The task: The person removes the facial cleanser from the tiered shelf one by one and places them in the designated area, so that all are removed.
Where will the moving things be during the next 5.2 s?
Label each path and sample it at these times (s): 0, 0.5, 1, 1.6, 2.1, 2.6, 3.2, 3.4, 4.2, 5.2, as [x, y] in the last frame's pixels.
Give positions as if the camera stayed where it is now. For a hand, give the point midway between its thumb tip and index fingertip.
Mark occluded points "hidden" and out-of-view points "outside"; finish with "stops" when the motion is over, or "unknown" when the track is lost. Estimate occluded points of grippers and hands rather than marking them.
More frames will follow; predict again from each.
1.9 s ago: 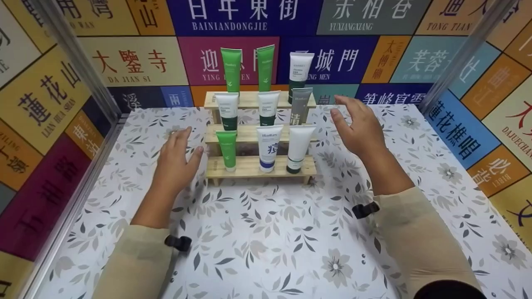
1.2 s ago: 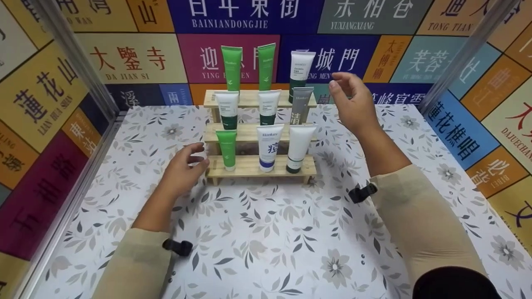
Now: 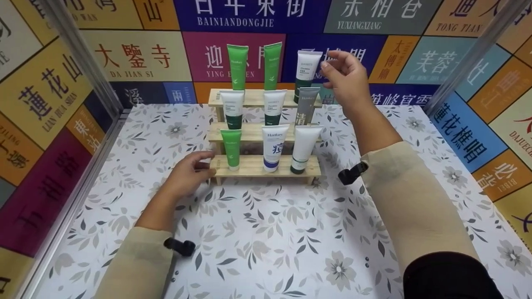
white and dark green cleanser tube: [306, 74] [306, 74] [319, 70] [356, 94] [360, 116] [348, 133] [334, 144] [333, 144] stops
right hand: [330, 56] [322, 56] [337, 57] [375, 76] [379, 99] [363, 111] [344, 121] [342, 123] [346, 126] [350, 109]

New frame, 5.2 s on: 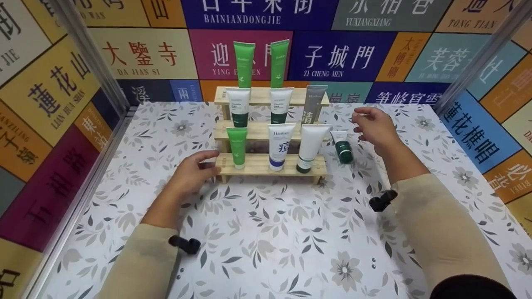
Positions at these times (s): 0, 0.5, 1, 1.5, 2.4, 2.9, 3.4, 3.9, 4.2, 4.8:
bright green cleanser tube: [278, 64] [278, 64] [278, 64] [278, 64] [278, 64] [280, 66] [309, 65] [344, 76] [356, 98] [367, 127]
right hand: [358, 108] [353, 92] [342, 63] [317, 36] [292, 38] [290, 44] [322, 39] [361, 48] [373, 71] [382, 102]

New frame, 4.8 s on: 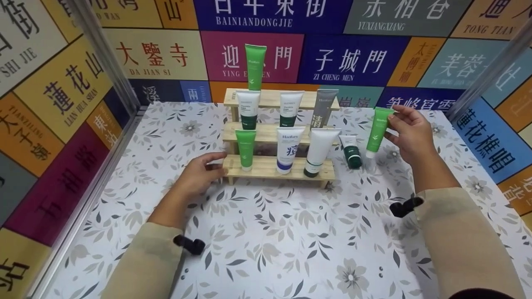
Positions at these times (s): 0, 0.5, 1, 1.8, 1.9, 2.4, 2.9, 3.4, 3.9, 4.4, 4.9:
bright green cleanser tube: [377, 132] [373, 147] [371, 149] stops
right hand: [394, 108] [381, 121] [380, 125] [381, 128] [381, 128] [387, 128] [386, 122] [375, 111] [366, 98] [355, 79] [317, 59]

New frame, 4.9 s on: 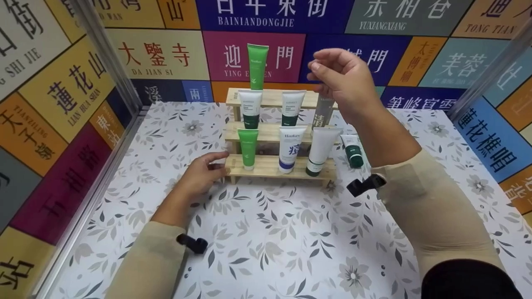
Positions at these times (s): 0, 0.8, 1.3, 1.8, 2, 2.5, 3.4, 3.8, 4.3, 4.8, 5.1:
bright green cleanser tube: [258, 67] [258, 67] [258, 67] [257, 68] [257, 68] [267, 66] [376, 76] [394, 102] [405, 133] [404, 147] [400, 150]
right hand: [319, 59] [280, 41] [273, 42] [268, 46] [267, 48] [279, 41] [397, 52] [412, 79] [420, 108] [413, 122] [408, 126]

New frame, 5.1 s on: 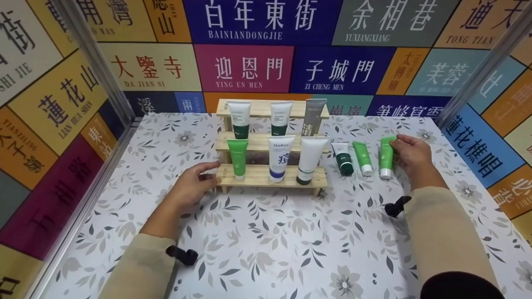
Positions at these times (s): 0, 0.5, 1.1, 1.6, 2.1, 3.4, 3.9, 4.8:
gray cleanser tube: [313, 118] [313, 118] [313, 118] [313, 118] [313, 118] [313, 118] [312, 118] [334, 121]
right hand: [396, 134] [392, 138] [394, 139] [392, 136] [375, 126] [338, 106] [326, 102] [350, 103]

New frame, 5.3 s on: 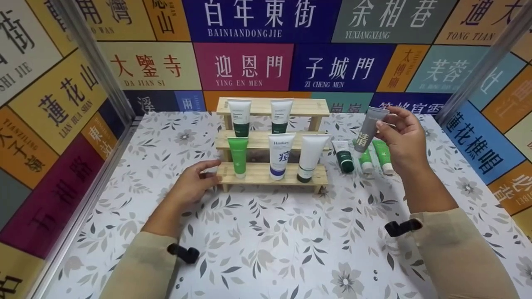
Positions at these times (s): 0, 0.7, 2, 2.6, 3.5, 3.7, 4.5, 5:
gray cleanser tube: [367, 133] [398, 146] [407, 152] [402, 153] [404, 157] [404, 157] hidden hidden
right hand: [387, 111] [419, 124] [417, 128] [412, 130] [416, 134] [415, 132] [388, 112] [367, 103]

